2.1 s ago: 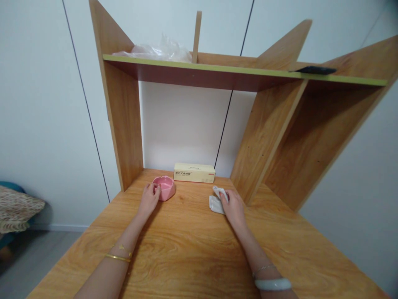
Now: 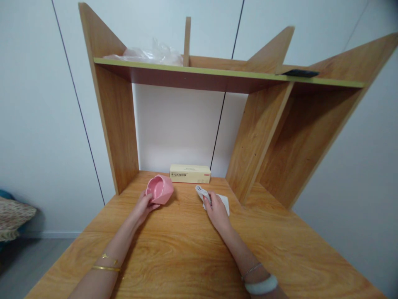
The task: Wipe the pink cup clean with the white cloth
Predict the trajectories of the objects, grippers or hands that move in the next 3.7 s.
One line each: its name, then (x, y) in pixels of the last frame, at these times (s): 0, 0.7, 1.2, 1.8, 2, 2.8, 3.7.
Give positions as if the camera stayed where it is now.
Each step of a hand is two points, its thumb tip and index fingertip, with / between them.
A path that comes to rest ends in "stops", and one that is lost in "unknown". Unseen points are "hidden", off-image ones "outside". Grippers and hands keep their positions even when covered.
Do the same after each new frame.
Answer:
pink faceted cup: (160, 189) (175, 195) (178, 198) (189, 202) (190, 203) (189, 203) (188, 198)
white cloth: (213, 200) (210, 197) (200, 200) (206, 208) (204, 205) (203, 203) (200, 205)
left hand: (156, 196)/(155, 191) (176, 203)/(169, 194) (181, 207)/(173, 197) (193, 215)/(185, 198) (194, 213)/(186, 197) (190, 211)/(184, 194) (191, 210)/(183, 196)
right hand: (206, 198)/(204, 196) (204, 199)/(201, 194) (188, 204)/(186, 199) (197, 202)/(208, 187) (201, 198)/(209, 184) stops

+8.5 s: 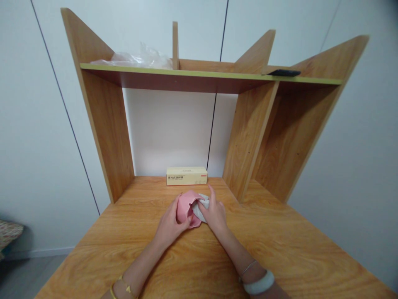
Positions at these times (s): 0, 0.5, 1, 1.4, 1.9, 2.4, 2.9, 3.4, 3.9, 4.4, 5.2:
right hand: (201, 202)/(208, 186) (201, 206)/(202, 190) (200, 201)/(205, 185) (193, 209)/(203, 191) (201, 205)/(205, 187) stops

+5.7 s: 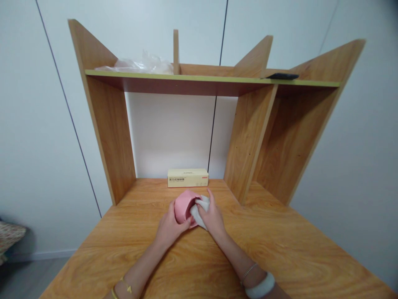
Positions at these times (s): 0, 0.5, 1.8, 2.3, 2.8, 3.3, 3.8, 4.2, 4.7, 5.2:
pink faceted cup: (187, 208) (189, 211) (188, 208) (191, 213) (189, 208) (191, 213) (190, 213) (190, 212) (188, 210) (191, 214)
left hand: (191, 218)/(179, 201) (190, 219)/(181, 199) (192, 221)/(179, 195) (193, 222)/(186, 197) (190, 219)/(179, 196) (188, 222)/(184, 195) (185, 222)/(183, 196) (186, 216)/(179, 193) (190, 218)/(179, 197) (193, 224)/(186, 197)
right hand: (200, 205)/(208, 189) (201, 207)/(205, 191) (200, 206)/(205, 190) (202, 207)/(204, 188) (201, 205)/(207, 189) (200, 206)/(204, 189) (200, 206)/(200, 189) (200, 207)/(200, 194) (199, 206)/(202, 192) (203, 209)/(203, 189)

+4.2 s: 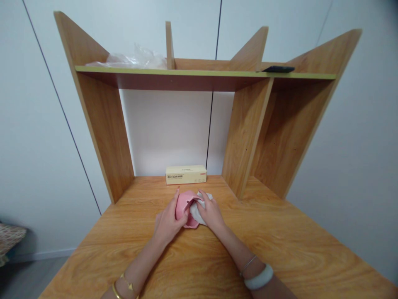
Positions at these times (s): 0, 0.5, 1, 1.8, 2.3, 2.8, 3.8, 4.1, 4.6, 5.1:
left hand: (184, 212)/(177, 190) (188, 214)/(177, 194) (191, 220)/(184, 193) (185, 216)/(179, 193) (186, 217)/(181, 194) (188, 217)/(181, 191) (187, 219)/(182, 192) (192, 218)/(177, 193) (184, 216)/(178, 193) (189, 216)/(179, 191)
right hand: (198, 203)/(198, 190) (197, 202)/(200, 188) (201, 205)/(201, 185) (198, 201)/(202, 183) (198, 205)/(200, 189) (199, 203)/(202, 186) stops

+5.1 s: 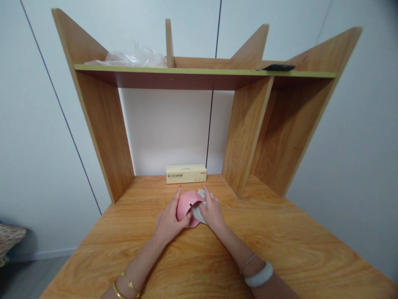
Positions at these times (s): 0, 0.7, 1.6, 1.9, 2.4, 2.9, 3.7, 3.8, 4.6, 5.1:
left hand: (190, 215)/(179, 190) (186, 215)/(179, 197) (190, 215)/(179, 196) (184, 211)/(176, 199) (190, 217)/(183, 195) (190, 214)/(179, 194) (189, 214)/(182, 193) (190, 213)/(177, 191) (185, 214)/(182, 197) (195, 218)/(181, 194)

